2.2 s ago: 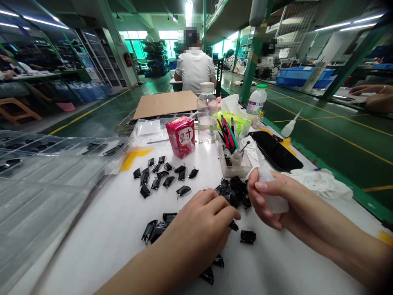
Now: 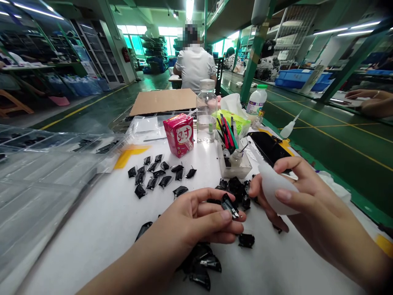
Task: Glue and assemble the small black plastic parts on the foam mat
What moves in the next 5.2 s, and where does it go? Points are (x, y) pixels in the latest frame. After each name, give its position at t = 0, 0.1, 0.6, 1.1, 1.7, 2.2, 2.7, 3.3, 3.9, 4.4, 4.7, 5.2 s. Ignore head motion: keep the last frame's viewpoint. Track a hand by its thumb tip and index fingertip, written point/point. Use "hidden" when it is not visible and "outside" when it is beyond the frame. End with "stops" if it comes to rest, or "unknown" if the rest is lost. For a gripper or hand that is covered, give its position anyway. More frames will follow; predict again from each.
white squeeze glue bottle: (278, 191) (279, 190) (277, 190) (336, 192) (338, 213) (336, 214) (335, 213) (335, 211) (335, 210) (342, 209) stops
black plastic shell with metal pins: (230, 206) (232, 214) (229, 209) (242, 221) (247, 228) stops
left hand: (242, 209)/(236, 199) (242, 211)/(235, 209) (235, 202)/(234, 203) (253, 226)/(246, 215) (266, 240)/(247, 227) (267, 239)/(247, 225) (268, 240)/(247, 227) (268, 242)/(248, 227) (267, 245)/(248, 230) (267, 240)/(248, 226) (266, 237)/(247, 224) (267, 241)/(247, 227)
right hand: (270, 185)/(277, 175) (270, 185)/(276, 176) (268, 185)/(272, 175) (308, 194)/(297, 183) (328, 210)/(291, 223) (320, 204)/(285, 219) (319, 202)/(286, 216) (325, 208)/(290, 219) (328, 206)/(294, 216) (322, 200)/(301, 217) (315, 198)/(300, 208) (319, 197)/(299, 204)

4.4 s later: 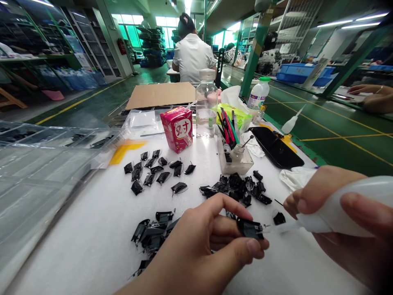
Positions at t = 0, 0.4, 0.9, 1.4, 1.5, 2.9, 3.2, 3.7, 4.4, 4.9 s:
white squeeze glue bottle: (353, 207) (353, 206) (353, 205) (371, 161) (318, 138) hidden (265, 159) stops
black plastic shell with metal pins: (250, 229) (250, 229) (250, 229) (249, 227) (249, 225) (229, 203) (223, 200) (217, 187) stops
thin metal tool with black tip: (247, 143) (247, 143) (247, 143) (247, 143) (247, 143) (239, 141) (243, 164) (251, 210) (256, 206) (260, 205)
left hand: (271, 240)/(249, 224) (270, 237)/(249, 223) (271, 241)/(249, 225) (269, 240)/(247, 224) (268, 232)/(248, 221) (245, 206)/(229, 199) (241, 201)/(224, 194) (233, 187)/(219, 183) (232, 188)/(220, 186) (233, 191)/(222, 187)
right hand: (333, 198)/(308, 216) (324, 196)/(305, 205) (330, 194)/(305, 202) (368, 134)/(330, 144) (302, 133)/(293, 120) (236, 146)/(242, 144) (307, 106)/(324, 120) (251, 177)/(266, 189) (254, 174)/(271, 187) (260, 168)/(278, 183)

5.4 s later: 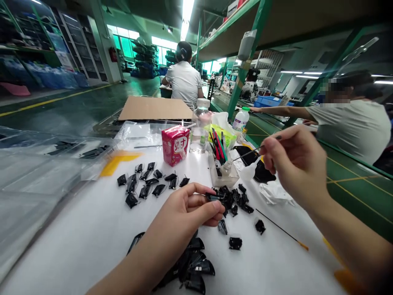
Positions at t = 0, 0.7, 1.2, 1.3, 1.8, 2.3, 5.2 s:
small black plastic cover: (235, 243) (235, 243) (236, 257) (236, 258) (237, 259) (236, 252) hidden
thin metal tool with black tip: (247, 153) (233, 162) stops
left hand: (237, 195)/(221, 188) (231, 206)/(215, 196) (230, 209)/(216, 197) (229, 207)/(215, 196) (229, 206)/(215, 195) (228, 202)/(214, 195) unknown
right hand: (260, 143)/(270, 151) (242, 250)/(231, 239) (256, 256)/(232, 255) (251, 255)/(226, 254) (249, 262)/(232, 257) (246, 260)/(237, 260) unknown

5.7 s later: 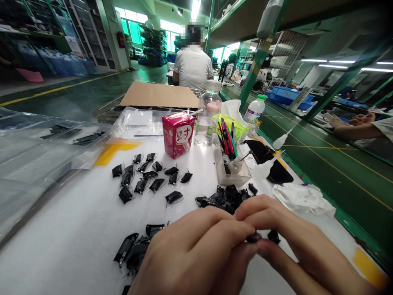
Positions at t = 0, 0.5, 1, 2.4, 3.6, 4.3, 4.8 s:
black plastic shell with metal pins: hidden hidden (246, 237) (236, 226) (253, 243) (268, 264) (243, 233)
small black plastic cover: (257, 238) (265, 254) (250, 244) (238, 228) (255, 243) (270, 264) (244, 234)
right hand: (251, 246)/(241, 241) (267, 257)/(251, 256) (262, 258)/(253, 246) (282, 215)/(285, 225) (265, 248)/(265, 242) (271, 267)/(255, 257) (259, 248)/(254, 231)

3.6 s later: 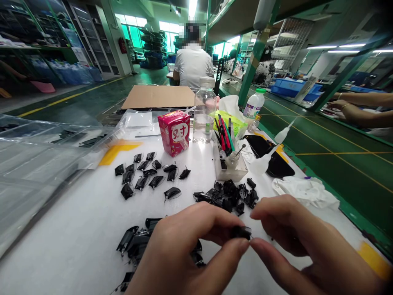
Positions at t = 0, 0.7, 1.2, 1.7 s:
black plastic shell with metal pins: (241, 234) (253, 252) (234, 225) (236, 234)
small black plastic cover: (243, 234) (255, 252) (235, 225) (237, 234)
right hand: (254, 238)/(253, 232) (256, 255)/(242, 246) (248, 238)/(244, 223) (258, 234)/(247, 247)

